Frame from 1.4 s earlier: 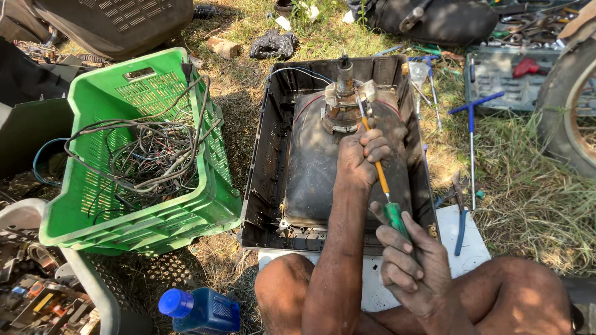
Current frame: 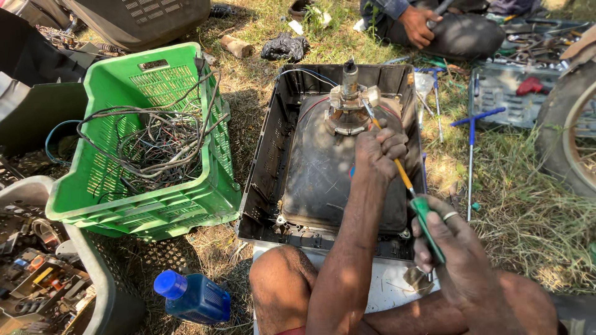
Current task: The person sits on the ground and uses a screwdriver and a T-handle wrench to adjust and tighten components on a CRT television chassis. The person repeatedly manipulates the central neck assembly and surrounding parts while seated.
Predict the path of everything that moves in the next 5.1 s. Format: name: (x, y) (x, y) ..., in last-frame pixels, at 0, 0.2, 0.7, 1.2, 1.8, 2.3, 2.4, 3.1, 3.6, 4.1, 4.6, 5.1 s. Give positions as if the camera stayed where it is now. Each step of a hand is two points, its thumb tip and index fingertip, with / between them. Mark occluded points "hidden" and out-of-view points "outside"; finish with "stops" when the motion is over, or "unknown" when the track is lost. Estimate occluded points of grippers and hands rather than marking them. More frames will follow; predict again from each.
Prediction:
long screwdriver with yellow shaft and green handle: (403, 175) (383, 178) (392, 183) (385, 184) (431, 201) (424, 201) (421, 201) (420, 203) (410, 184) (416, 173) (376, 175) (409, 187)
left hand: (387, 128)/(383, 121) (372, 125)/(373, 122) (374, 127)/(378, 128) (371, 134)/(381, 133) (351, 112)/(341, 94) (360, 111)/(341, 91) (362, 108)/(340, 94) (354, 113)/(345, 97) (342, 114)/(336, 95) (341, 115)/(336, 96) (344, 117)/(334, 97) (344, 108)/(338, 92)
right hand: (434, 214)/(412, 198) (403, 222)/(381, 208) (411, 217)/(392, 214) (407, 226)/(378, 221) (438, 270)/(431, 255) (432, 264)/(427, 254) (431, 263)/(425, 254) (440, 266)/(437, 249) (435, 230)/(443, 213) (437, 211)/(447, 198) (381, 218)/(391, 207) (422, 238)/(429, 220)

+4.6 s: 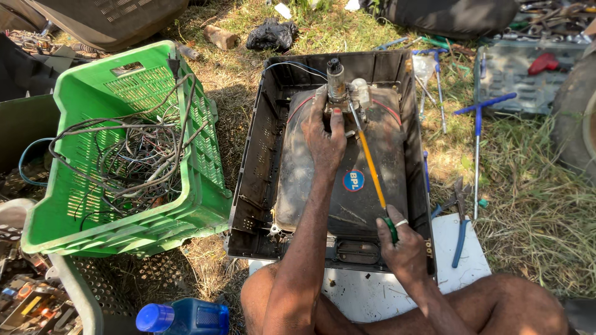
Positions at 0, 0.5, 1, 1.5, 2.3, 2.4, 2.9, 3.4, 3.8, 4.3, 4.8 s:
long screwdriver with yellow shaft and green handle: (374, 175) (411, 189) (406, 197) (411, 205) (382, 189) (378, 192) (346, 196) (340, 174) (383, 181) (377, 162) (377, 176)
left hand: (335, 113)/(323, 91) (335, 103)/(327, 85) (338, 106)/(333, 83) (339, 105)/(333, 82) (331, 106)/(325, 80) (333, 110)/(325, 82) (345, 123)/(331, 84) (338, 125)/(321, 83) (347, 117)/(318, 77) (342, 112)/(309, 70) (335, 117)/(312, 88)
right hand: (381, 223)/(391, 209) (426, 247)/(434, 224) (426, 258)/(431, 238) (431, 269)/(432, 246) (404, 245)/(399, 222) (398, 241)/(393, 219) (353, 238)/(349, 220) (336, 222)/(340, 213) (358, 225)/(356, 220) (381, 191)/(373, 180) (375, 201)/(368, 193)

